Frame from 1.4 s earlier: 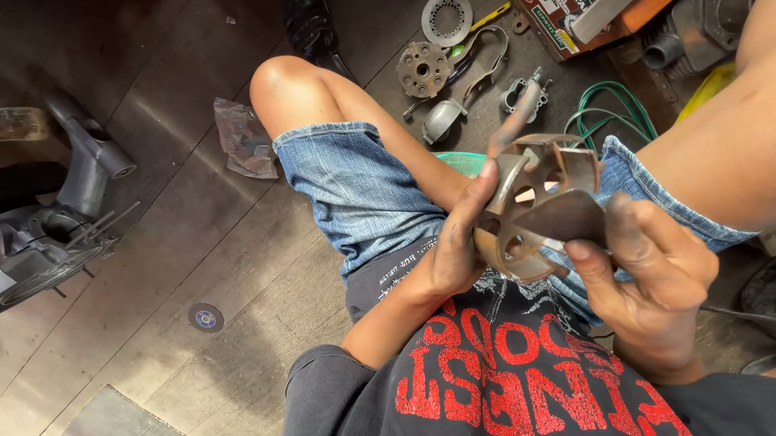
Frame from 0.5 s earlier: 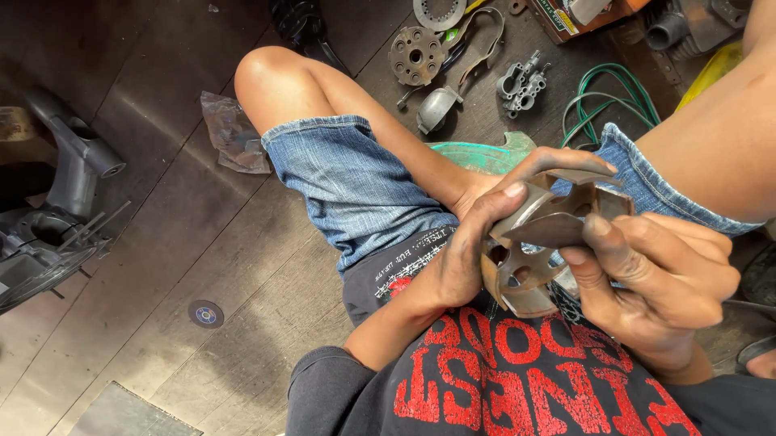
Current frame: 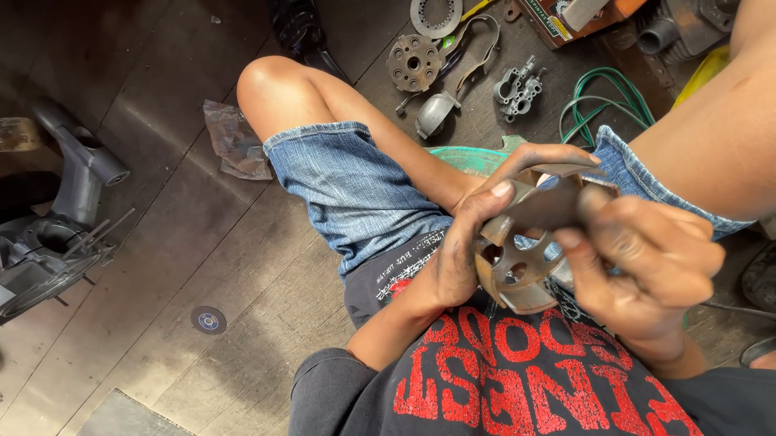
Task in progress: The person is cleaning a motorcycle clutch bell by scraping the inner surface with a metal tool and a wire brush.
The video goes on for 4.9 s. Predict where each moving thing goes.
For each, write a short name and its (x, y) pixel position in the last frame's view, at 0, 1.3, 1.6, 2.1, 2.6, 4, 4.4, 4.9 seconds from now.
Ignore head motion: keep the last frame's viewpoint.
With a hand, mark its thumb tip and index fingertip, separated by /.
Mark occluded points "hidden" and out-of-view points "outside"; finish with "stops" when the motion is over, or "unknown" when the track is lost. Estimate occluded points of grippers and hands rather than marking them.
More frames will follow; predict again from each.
rusty metal clutch bell: (533, 242) (528, 249) (530, 216) (544, 240) (536, 227) (539, 232) (531, 232) (527, 241)
metal scraper: (555, 208) (531, 213) (674, 221) (566, 214) (535, 245) (526, 271) (514, 272) (527, 257)
left hand: (501, 189)/(586, 161) (478, 222)/(503, 188) (465, 182)/(543, 118) (514, 183)/(584, 144) (510, 203)/(588, 155) (509, 222)/(573, 167) (493, 222)/(557, 167) (501, 230)/(564, 176)
right hand: (559, 225)/(578, 210) (542, 227)/(548, 189) (642, 235)/(720, 209) (553, 227)/(564, 187) (528, 236)/(541, 211) (534, 264)/(524, 244) (528, 262)/(519, 242) (541, 249)/(537, 227)

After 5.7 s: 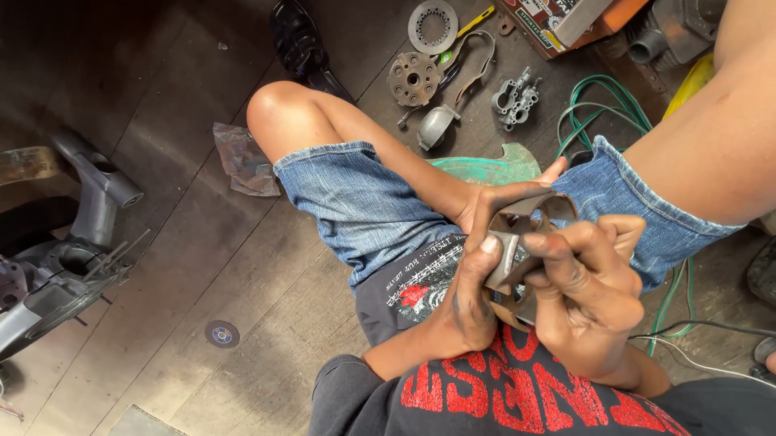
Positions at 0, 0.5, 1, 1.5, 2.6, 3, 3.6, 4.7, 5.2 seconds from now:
rusty metal clutch bell: (521, 248) (519, 255) (504, 262) (500, 262) (501, 246) (497, 274) (506, 265) (513, 266) (523, 278)
metal scraper: (519, 271) (514, 279) (536, 278) (508, 278) (481, 288) (507, 278) (500, 288) (506, 263) (526, 257)
left hand: (492, 244)/(548, 185) (489, 248)/(547, 193) (464, 249)/(516, 194) (469, 255)/(525, 189) (460, 243)/(504, 228) (466, 268)/(519, 196) (474, 257)/(527, 191) (482, 254)/(532, 188) (495, 264)/(557, 201)
right hand: (533, 265)/(520, 250) (524, 274)/(514, 261) (531, 274)/(520, 253) (515, 280)/(499, 258) (502, 285)/(472, 275) (517, 280)/(500, 261) (512, 283)/(508, 265) (523, 263)/(507, 242) (530, 258)/(533, 234)

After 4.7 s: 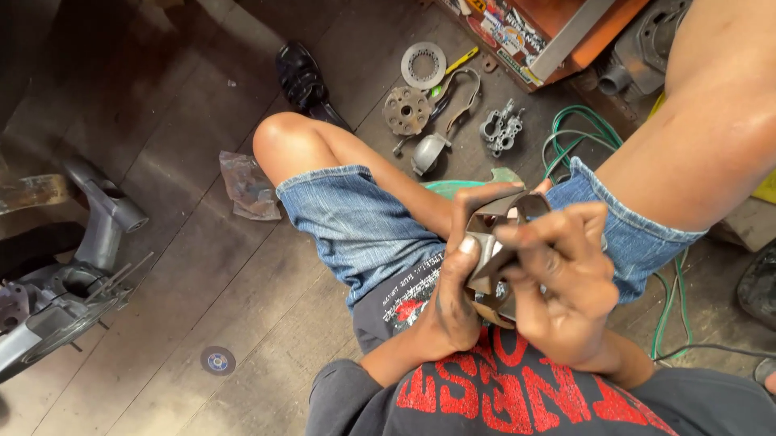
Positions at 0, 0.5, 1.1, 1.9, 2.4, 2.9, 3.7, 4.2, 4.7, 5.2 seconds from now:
rusty metal clutch bell: (500, 256) (509, 265) (531, 294) (541, 308) (428, 218) (430, 228) (437, 213) (474, 230) (438, 205) (373, 227)
metal scraper: (497, 262) (515, 257) (629, 258) (657, 267) (460, 114) (473, 152) (465, 117) stops
wooden wire brush: (572, 38) (572, 38) (572, 38) (572, 38) (572, 38) (572, 38) (572, 38) outside (627, 115) (539, 211)
left hand: (471, 244)/(515, 188) (483, 251)/(537, 197) (477, 255)/(540, 250) (483, 259)/(540, 269) (356, 214)/(397, 189) (367, 214)/(402, 191) (375, 222)/(404, 185) (416, 237)/(459, 202) (392, 221)/(384, 161) (338, 266)/(319, 204)
right hand: (514, 262)/(495, 238) (520, 257)/(519, 230) (617, 264)/(655, 216) (639, 258)/(693, 212) (459, 125)/(465, 94) (459, 145)/(470, 111) (547, 22)/outside (601, 5)/outside (614, 157)/(677, 61) (565, 260)/(573, 202)

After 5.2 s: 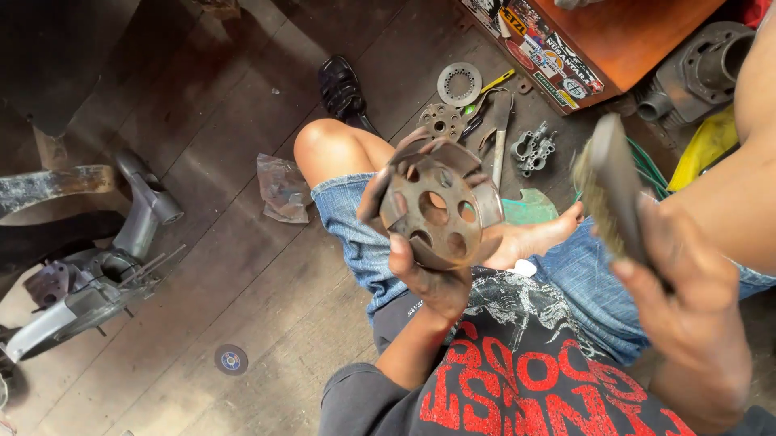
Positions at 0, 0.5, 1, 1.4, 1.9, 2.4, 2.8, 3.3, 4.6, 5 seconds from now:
rusty metal clutch bell: (439, 202) (468, 217) (485, 210) (531, 201) (491, 203) (523, 195) (565, 199) (571, 272) (497, 200) (499, 204)
wooden wire brush: (616, 200) (525, 285) (525, 277) (533, 254) (558, 294) (529, 262) (546, 242) (722, 226) (684, 202) (653, 210)
left hand: (400, 237)/(388, 174) (430, 230)/(446, 161) (448, 221)/(465, 158) (484, 269)/(523, 234) (449, 205)/(471, 145) (464, 214)/(501, 186) (521, 259)/(543, 252) (501, 228)/(551, 224) (446, 218)/(443, 152) (443, 226)/(456, 156)
right hand: (617, 265)/(634, 205) (544, 329)/(522, 301) (536, 320)/(518, 291) (546, 307)/(537, 270) (574, 338)/(563, 302) (557, 315)/(544, 275) (566, 301)/(563, 257) (732, 262)/(692, 267) (666, 266)/(684, 198) (645, 275)/(653, 218)

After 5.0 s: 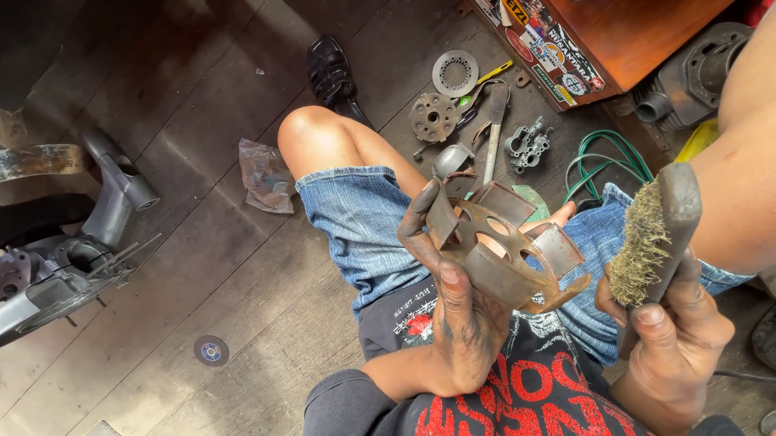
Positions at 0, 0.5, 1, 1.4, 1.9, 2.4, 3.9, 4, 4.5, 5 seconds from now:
rusty metal clutch bell: (503, 245) (490, 251) (471, 241) (493, 227) (506, 231) (527, 228) (540, 227) (537, 227) (526, 236) (511, 241)
wooden wire brush: (655, 242) (577, 307) (529, 289) (633, 213) (616, 234) (641, 237) (668, 260) (666, 258) (658, 257) (646, 247)
left hand: (445, 269)/(457, 187) (469, 292)/(419, 229) (447, 282)/(414, 212) (430, 244)/(459, 189) (433, 248)/(458, 197) (447, 228)/(498, 191) (441, 213)/(535, 183) (440, 212)/(528, 182) (429, 236)/(474, 197) (431, 279)/(475, 223)
right hand: (644, 308)/(654, 250) (571, 321)/(567, 319) (527, 311)/(523, 305) (611, 277)/(613, 267) (598, 289)/(636, 253) (613, 292)/(652, 252) (631, 312)/(652, 267) (631, 312)/(646, 271) (625, 314)/(659, 267) (619, 303)/(647, 253)

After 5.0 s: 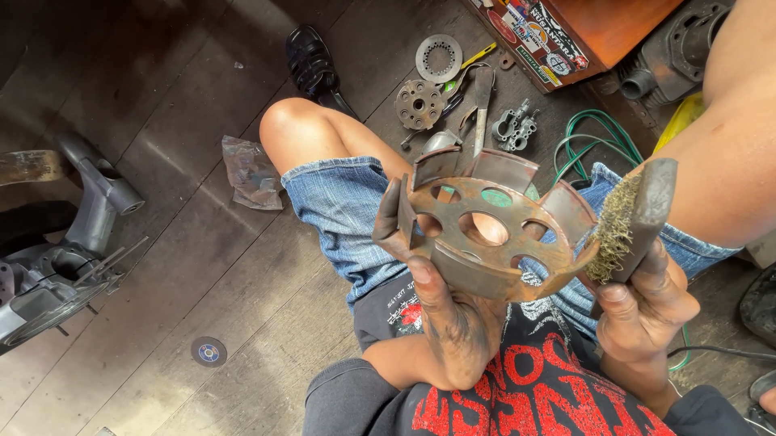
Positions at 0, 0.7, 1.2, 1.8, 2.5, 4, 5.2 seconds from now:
rusty metal clutch bell: (495, 226) (484, 235) (482, 229) (453, 217) (421, 192) (460, 213) (567, 227)
metal scraper: (481, 109) (481, 109) (481, 109) (481, 109) (481, 109) (540, 72) (661, 306)
wooden wire brush: (632, 226) (616, 212) (612, 203) (640, 101) (652, 43) stops
left hand: (416, 269)/(458, 210) (442, 300)/(377, 216) (427, 287)/(391, 201) (366, 255)/(423, 187) (346, 231)/(374, 171) (377, 180)/(485, 133) (556, 239)/(571, 150)
right hand: (606, 284)/(632, 232) (598, 278)/(623, 222) (596, 267)/(627, 217) (615, 104)/(662, 71) (526, 115)/(542, 84) (517, 123)/(513, 107) (559, 320)/(619, 273)

